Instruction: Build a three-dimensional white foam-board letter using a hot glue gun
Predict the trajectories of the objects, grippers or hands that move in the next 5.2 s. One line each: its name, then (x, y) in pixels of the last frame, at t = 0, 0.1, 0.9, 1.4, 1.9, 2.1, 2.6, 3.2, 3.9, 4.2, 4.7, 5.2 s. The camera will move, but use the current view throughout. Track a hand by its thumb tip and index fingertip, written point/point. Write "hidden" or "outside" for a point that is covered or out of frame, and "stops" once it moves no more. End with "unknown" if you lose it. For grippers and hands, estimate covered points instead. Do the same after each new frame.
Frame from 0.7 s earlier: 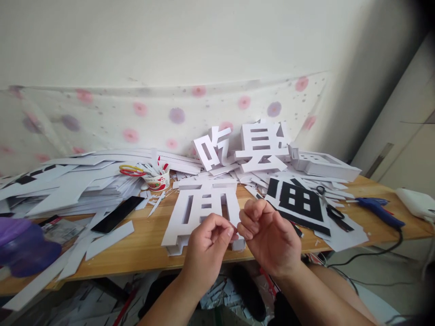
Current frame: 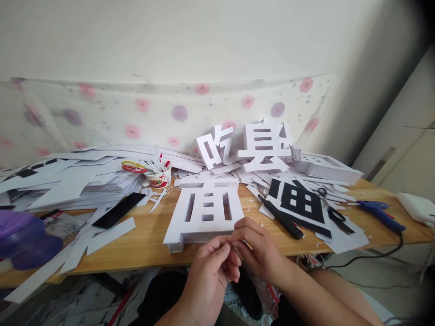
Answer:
left hand: (235, 244)/(238, 251) (235, 248)/(244, 248) (184, 202)/(187, 202) (188, 197)/(192, 202) (166, 196)/(169, 200) (141, 213)/(132, 245) (184, 310)/outside (214, 300)/(220, 299) (185, 292)/(177, 307) (146, 269)/(138, 279) (185, 240)/(175, 221) (180, 236)/(172, 225)
right hand: (235, 242)/(229, 247) (239, 240)/(236, 247) (242, 288)/(236, 305) (239, 282)/(232, 298) (233, 288)/(228, 303) (230, 292)/(223, 310) (199, 303)/(176, 295) (218, 304)/(219, 316) (240, 256)/(242, 262) (241, 239)/(241, 221) (238, 225)/(235, 216) (239, 226)/(235, 216)

